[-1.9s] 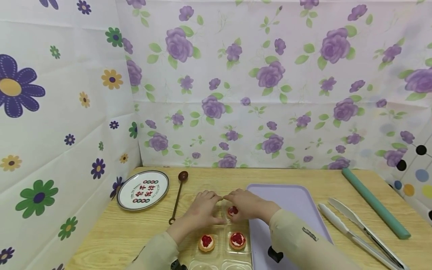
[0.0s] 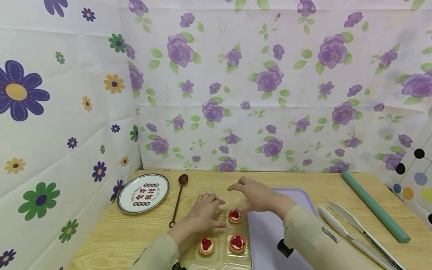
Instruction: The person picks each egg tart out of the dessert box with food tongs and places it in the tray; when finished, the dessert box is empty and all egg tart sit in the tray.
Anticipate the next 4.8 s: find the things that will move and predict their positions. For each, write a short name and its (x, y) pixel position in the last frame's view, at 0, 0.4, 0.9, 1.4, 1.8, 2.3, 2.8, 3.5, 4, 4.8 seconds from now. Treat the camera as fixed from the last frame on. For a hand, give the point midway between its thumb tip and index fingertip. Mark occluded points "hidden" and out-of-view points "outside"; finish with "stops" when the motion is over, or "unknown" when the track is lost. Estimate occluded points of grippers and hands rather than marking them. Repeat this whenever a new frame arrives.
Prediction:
clear plastic hinged dessert box: (209, 214) (209, 212) (209, 211) (209, 208) (208, 205) (208, 204) (208, 204) (208, 205) stops
left hand: (224, 211) (224, 207) (224, 201) (222, 196) (221, 190) (222, 185) (222, 185) (223, 189) (224, 191) (220, 185)
right hand: (229, 198) (232, 194) (233, 189) (232, 188) (232, 184) (235, 180) (235, 182) (236, 188) (237, 190) (240, 184)

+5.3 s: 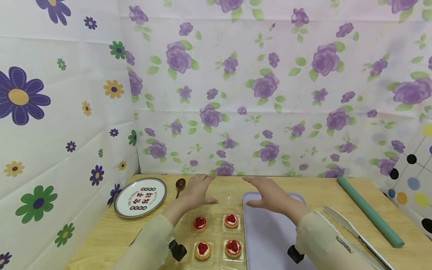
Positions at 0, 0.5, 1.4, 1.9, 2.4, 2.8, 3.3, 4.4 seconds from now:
left hand: (216, 186) (216, 194) (218, 223) (218, 233) (219, 238) (221, 241) stops
right hand: (242, 188) (250, 197) (274, 221) (299, 229) (325, 228) (339, 229) (348, 236) (349, 238)

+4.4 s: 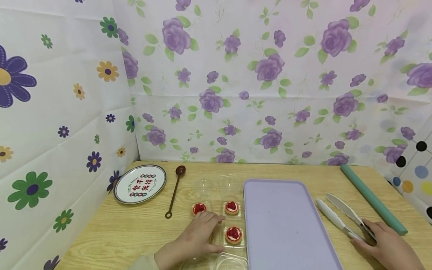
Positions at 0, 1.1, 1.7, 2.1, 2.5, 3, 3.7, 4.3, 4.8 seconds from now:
white and steel food tongs: (361, 232) (358, 223) (349, 215) (339, 216) (327, 218) (308, 220) (281, 225) (274, 220) (269, 219)
right hand: (350, 227) (352, 220) (345, 213) (334, 216) (322, 217) (300, 220) (272, 225) (268, 223) (264, 225)

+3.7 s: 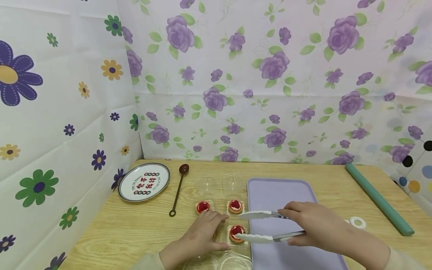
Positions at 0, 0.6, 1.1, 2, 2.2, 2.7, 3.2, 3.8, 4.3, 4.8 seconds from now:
white and steel food tongs: (289, 226) (283, 220) (278, 219) (276, 217) (279, 217) (290, 213) (307, 212) (330, 225) (340, 235) (342, 239)
egg tart with red topping: (237, 234) (237, 234) (238, 234) (238, 229) (239, 227) (247, 219) (259, 214) (281, 221) (291, 229) (292, 233)
right hand: (277, 224) (272, 222) (269, 225) (264, 221) (267, 221) (277, 216) (293, 216) (318, 227) (328, 236) (331, 240)

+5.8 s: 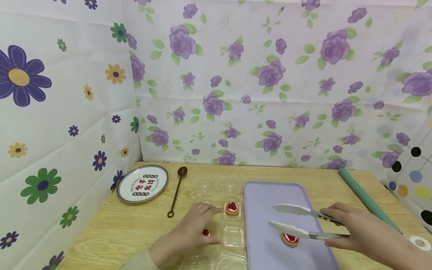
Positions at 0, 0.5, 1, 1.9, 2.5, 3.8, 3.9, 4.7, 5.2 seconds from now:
white and steel food tongs: (329, 227) (301, 219) (272, 216) (245, 217) (235, 218) (244, 210) (247, 210) (272, 208) (288, 213)
egg tart with red topping: (205, 233) (205, 233) (205, 233) (205, 233) (202, 233) (209, 223) (211, 221) (232, 213) (247, 216)
left hand: (219, 222) (203, 223) (196, 227) (194, 229) stops
right hand: (315, 225) (289, 218) (261, 216) (237, 220) (231, 221) (236, 214) (239, 214) (263, 211) (279, 217)

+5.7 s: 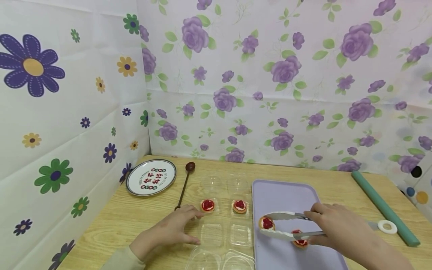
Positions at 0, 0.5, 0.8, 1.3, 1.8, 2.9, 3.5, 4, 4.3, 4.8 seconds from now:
white and steel food tongs: (311, 225) (318, 234) (319, 236) (322, 238) (335, 244) (331, 243) (317, 222) (299, 206) (289, 202) (284, 196)
egg tart with red topping: (267, 224) (272, 232) (273, 234) (274, 235) (282, 237) stops
left hand: (201, 226) (201, 226) (201, 226) (201, 226) (201, 226) (202, 226) (208, 214) (225, 201) (228, 200) (230, 201)
right hand: (301, 229) (307, 236) (309, 238) (312, 240) (322, 245) (318, 243) (305, 222) (287, 207) (279, 202) (274, 200)

